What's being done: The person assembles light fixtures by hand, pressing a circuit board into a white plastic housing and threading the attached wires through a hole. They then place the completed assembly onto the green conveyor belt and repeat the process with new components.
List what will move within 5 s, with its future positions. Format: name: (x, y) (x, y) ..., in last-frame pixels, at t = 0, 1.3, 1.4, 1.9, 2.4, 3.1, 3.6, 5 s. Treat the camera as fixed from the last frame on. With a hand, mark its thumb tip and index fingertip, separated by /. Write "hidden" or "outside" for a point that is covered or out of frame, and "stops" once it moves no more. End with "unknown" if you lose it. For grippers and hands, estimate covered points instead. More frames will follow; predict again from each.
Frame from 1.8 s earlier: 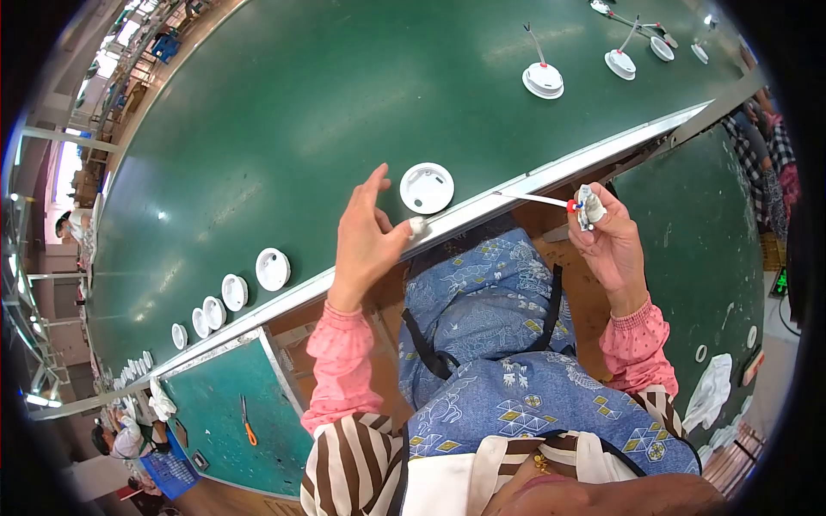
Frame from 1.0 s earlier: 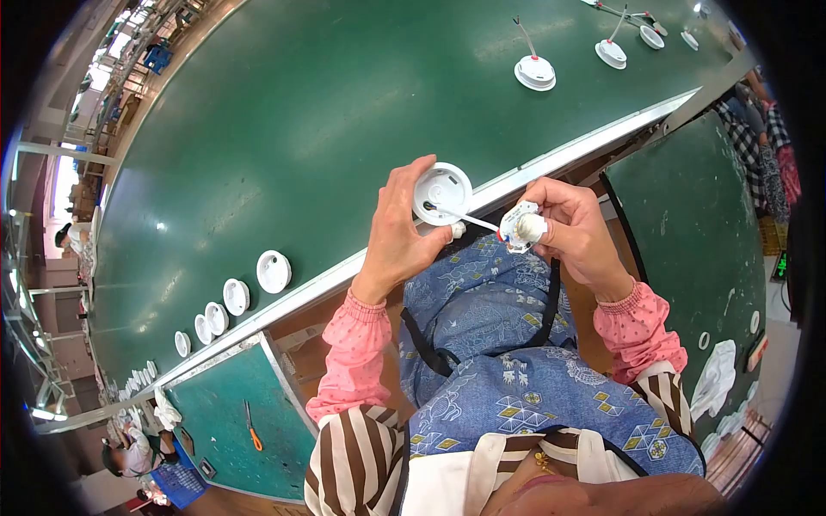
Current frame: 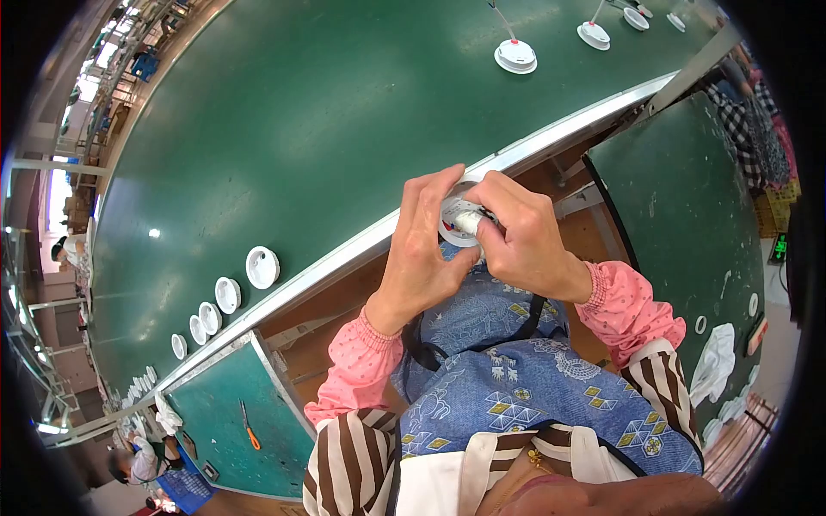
white round plastic housing: (462, 217) (496, 264) (497, 267) (487, 237) (494, 237) (468, 233) (472, 226) (471, 197)
LED circuit board with wire: (467, 219) (505, 257) (505, 261) hidden hidden (470, 232) (474, 225) (462, 207)
left hand: (465, 243)/(462, 169) (472, 283)/(484, 285) (472, 289)/(485, 293) (472, 267)/(480, 264) (480, 280)/(489, 275) (466, 260)/(443, 206) (467, 245)/(449, 203) (428, 247)/(411, 215)
right hand: (485, 219)/(476, 207) (498, 289)/(471, 254) (499, 292)/(471, 256) (472, 242)/(455, 216) (475, 245)/(472, 236) (481, 261)/(447, 198) (505, 224)/(496, 212) (467, 200)/(457, 189)

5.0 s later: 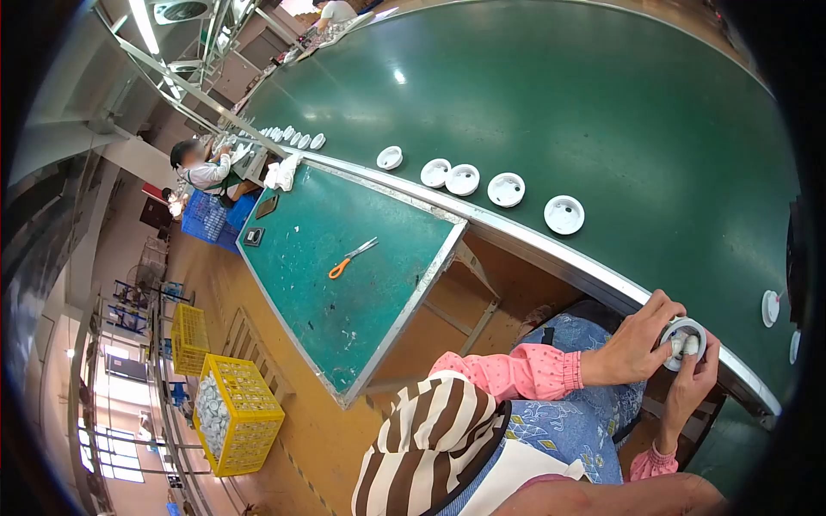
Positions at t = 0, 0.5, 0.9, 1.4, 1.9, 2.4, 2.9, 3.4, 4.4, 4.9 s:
white round plastic housing: (683, 344) (680, 359) (681, 355) (690, 357) (678, 361) (692, 353) (750, 289) stops
left hand: (665, 343)/(678, 318) (669, 355)/(683, 335) (666, 339)/(693, 309) (678, 358)/(686, 359) (670, 350)/(676, 359) (674, 338)/(676, 341) (752, 264)/(766, 262) (619, 250)/(634, 234) (666, 304)/(686, 304) (675, 316)/(692, 306)
right hand: (691, 345)/(693, 334) (690, 359)/(693, 349) (701, 358)/(703, 342) (707, 357)/(719, 327) (697, 345)/(693, 338) (718, 348)/(714, 329) (716, 391)/(721, 375) (691, 378)/(694, 363) unknown

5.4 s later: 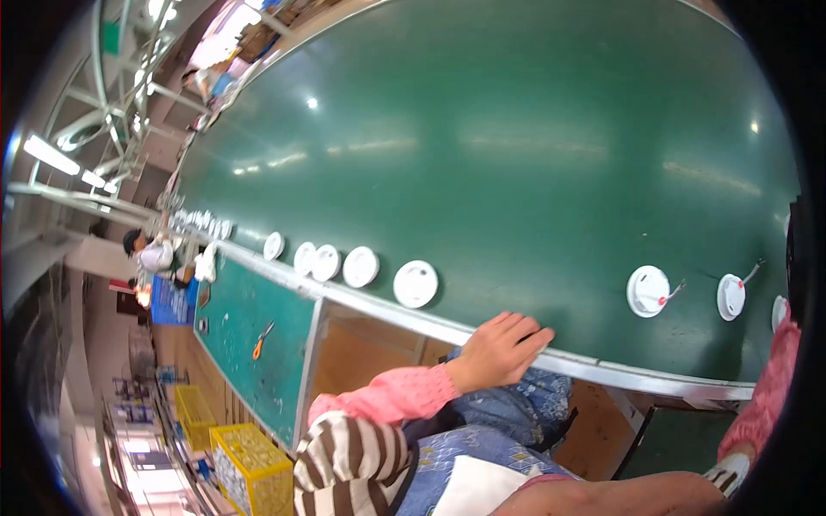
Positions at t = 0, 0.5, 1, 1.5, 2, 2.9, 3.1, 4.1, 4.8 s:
white round plastic housing: (416, 284) (416, 284) (416, 284) (416, 284) (416, 284) (416, 284) (416, 284) (533, 317) (531, 368)
LED circuit board with wire: (774, 260) (601, 379) (546, 411) (541, 424) (542, 446) (548, 444) (549, 447) (554, 412) (547, 402)
left hand: (532, 348)/(548, 331) (574, 394)/(596, 334) (519, 404)/(535, 393) (524, 409)/(533, 407) (523, 434)/(531, 432) (490, 392)/(505, 391) (478, 392)/(494, 388) (519, 349)/(536, 291) (509, 391)/(539, 347)

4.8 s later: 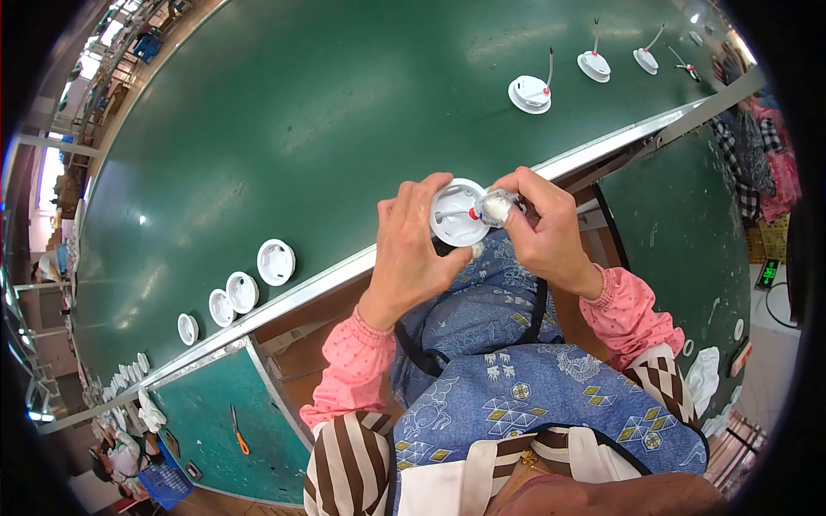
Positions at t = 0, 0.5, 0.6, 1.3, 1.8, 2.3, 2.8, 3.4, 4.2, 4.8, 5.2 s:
white round plastic housing: (460, 213) (476, 226) (477, 229) (482, 242) (497, 252) (500, 283) (500, 276) (508, 254) (498, 267) (489, 257) (481, 258)
LED circuit board with wire: (497, 208) (491, 230) (492, 233) (486, 245) (502, 251) (513, 274) (510, 271) (515, 251) (503, 264) (492, 261) (482, 258)
left hand: (461, 247)/(448, 180) (484, 249)/(462, 192) (487, 249)/(463, 199) (487, 263)/(462, 197) (474, 279)/(485, 263) (483, 297)/(494, 289) (472, 294)/(486, 288) (492, 285)/(505, 281) (463, 289)/(472, 272) (487, 285)/(466, 234) (474, 264)/(462, 238)
right hand: (507, 204)/(500, 197) (498, 227)/(498, 218) (495, 232)/(497, 222) (496, 243)/(495, 237) (518, 250)/(509, 243) (509, 301)/(475, 262) (499, 293)/(478, 257) (494, 259)/(488, 246) (500, 298)/(481, 232) (523, 263)/(520, 253) (508, 251)/(511, 245)

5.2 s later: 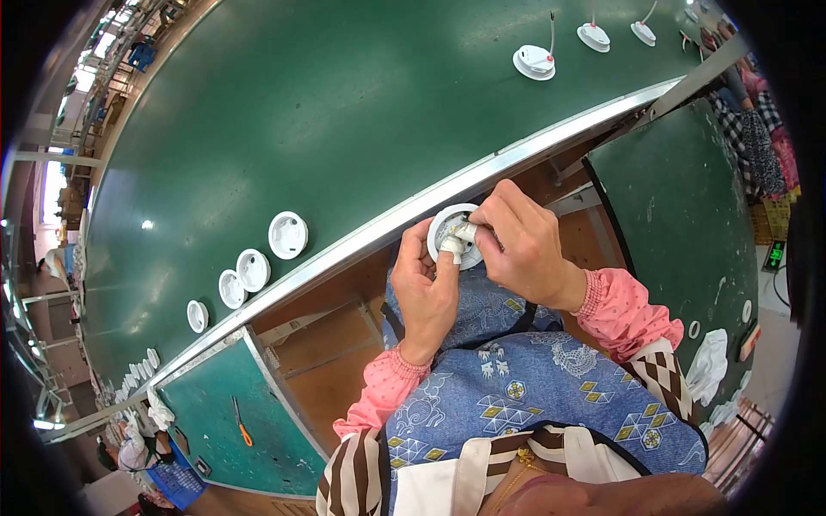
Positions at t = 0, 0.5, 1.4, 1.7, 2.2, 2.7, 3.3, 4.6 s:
white round plastic housing: (457, 236) (460, 239) (503, 184) (448, 218) (575, 202) (640, 209) (572, 194) (520, 221)
LED circuit board with wire: (458, 236) (460, 242) (454, 219) (452, 211) (573, 203) (642, 210) (570, 196) hidden
white round plastic housing: (288, 235) (288, 235) (288, 235) (290, 215) (560, 92) (657, 62) (667, 57) hidden
white round plastic housing: (253, 270) (253, 270) (253, 270) (260, 241) (523, 106) (637, 68) stops
white round plastic housing: (232, 289) (232, 289) (232, 289) (295, 224) (460, 99) (607, 70) (602, 60) (602, 60)
left hand: (451, 243)/(439, 217) (455, 243)/(453, 219) (246, 314)/(196, 292) (285, 265)/(241, 217) (517, 137)/(505, 81) (617, 90)/(614, 45) (535, 221)/(549, 209) (496, 236)/(515, 228)
right hand: (484, 228)/(484, 220) (479, 235)/(476, 212) (495, 173)/(481, 160) (450, 209)/(434, 198) (576, 193)/(566, 185) (646, 203)/(639, 192) (572, 179)/(561, 173) (506, 206)/(496, 214)

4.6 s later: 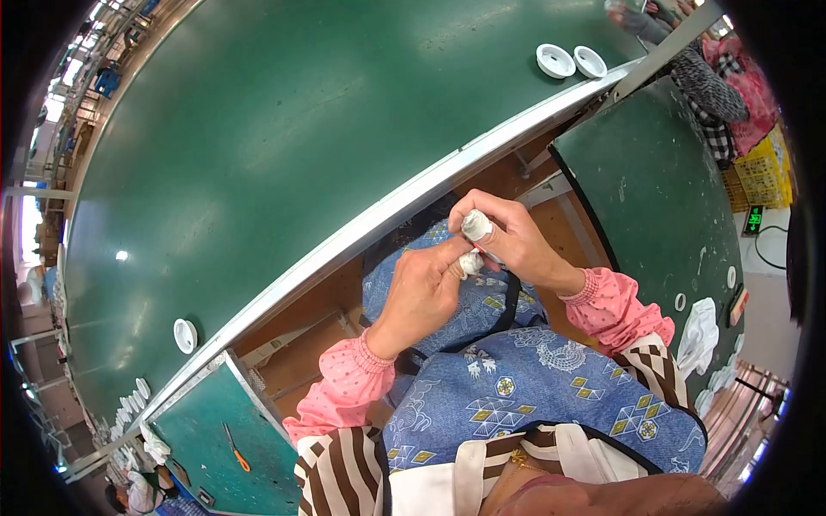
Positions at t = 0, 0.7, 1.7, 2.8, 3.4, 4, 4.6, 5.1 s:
white round plastic housing: (483, 240) (481, 248) (448, 247) (447, 237) (404, 264) (210, 195) (211, 163) (284, 117)
LED circuit board with wire: hidden hidden (449, 247) (444, 242) (406, 274) hidden hidden hidden
left hand: (461, 256)/(480, 245) (455, 262)/(469, 246) (438, 256)/(432, 220) (421, 259)/(415, 222) (326, 281)/(350, 255) (196, 194)/(200, 193) (206, 189)/(187, 181) (295, 129)/(263, 115)
right hand: (466, 228)/(458, 234) (470, 230)/(456, 240) (469, 238)/(458, 216) (449, 234)/(442, 224) (393, 271)/(401, 249) (430, 236)/(409, 218) (393, 216)/(382, 215) (301, 230)/(297, 232)

